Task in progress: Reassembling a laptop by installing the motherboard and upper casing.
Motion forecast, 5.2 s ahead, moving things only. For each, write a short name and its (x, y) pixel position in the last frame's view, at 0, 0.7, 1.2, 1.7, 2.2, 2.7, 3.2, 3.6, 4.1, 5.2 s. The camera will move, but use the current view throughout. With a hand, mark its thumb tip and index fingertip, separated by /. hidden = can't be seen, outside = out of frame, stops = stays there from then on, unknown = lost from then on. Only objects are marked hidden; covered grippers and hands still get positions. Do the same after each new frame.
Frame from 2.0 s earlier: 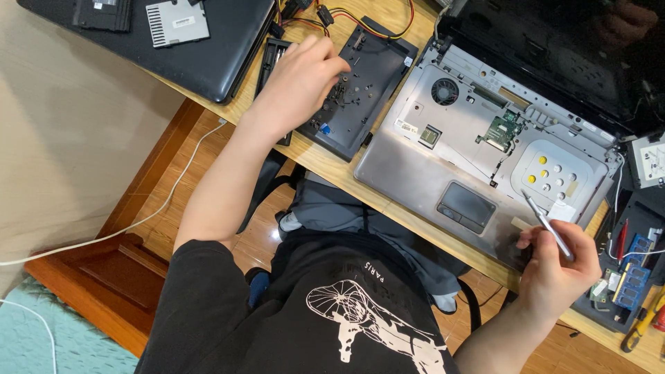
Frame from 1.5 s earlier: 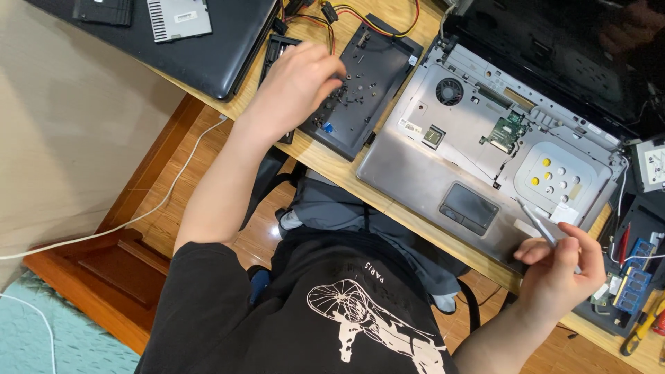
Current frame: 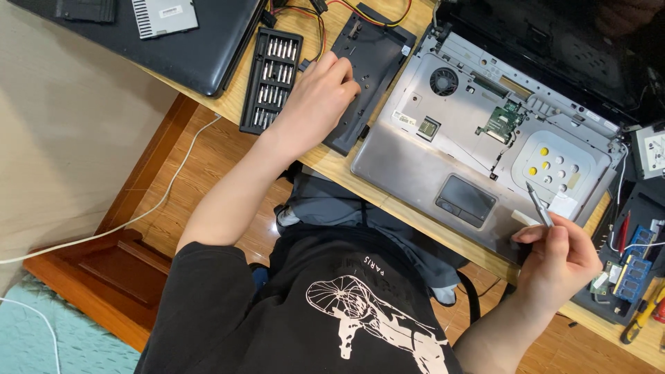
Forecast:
left hand: (350, 98)/(353, 93) (353, 74)/(362, 77) (389, 118)/(393, 109) (346, 100)/(354, 80) (348, 93)/(357, 86) (355, 85)/(350, 79) (361, 92)/(370, 108) (358, 120)/(357, 109) (334, 105)/(332, 96) (338, 79)/(333, 80)

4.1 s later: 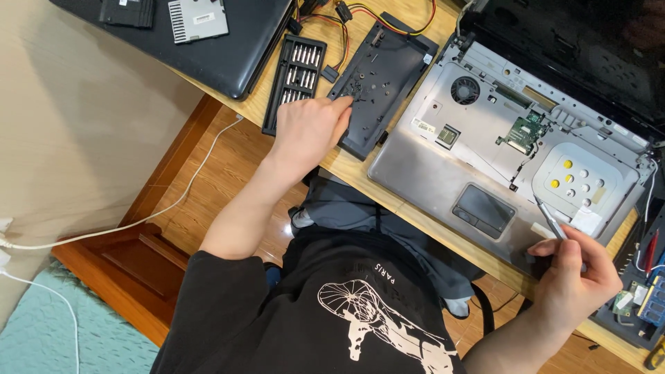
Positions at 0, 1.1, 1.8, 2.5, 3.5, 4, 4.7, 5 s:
silver precision screwdriver: (554, 225) (554, 226) (537, 227) (497, 211) (503, 229) (570, 175) (565, 75) (543, 71)
small dark screw: hidden hidden hidden (460, 180) (472, 204) (530, 146) (511, 96) (504, 79)
left hand: (349, 111)/(347, 101) (354, 85)/(349, 86) (400, 116)/(410, 126) (454, 178)/(459, 178) (467, 209)/(475, 198) (461, 156)/(473, 121) (459, 151)/(470, 115) (463, 148)/(474, 113)
right hand: (568, 243)/(559, 237) (568, 243)/(560, 235) (549, 234)/(546, 226) (504, 227)/(518, 217) (510, 238)/(517, 229) (589, 192)/(591, 179) (566, 73)/(573, 65) (545, 71)/(550, 66)

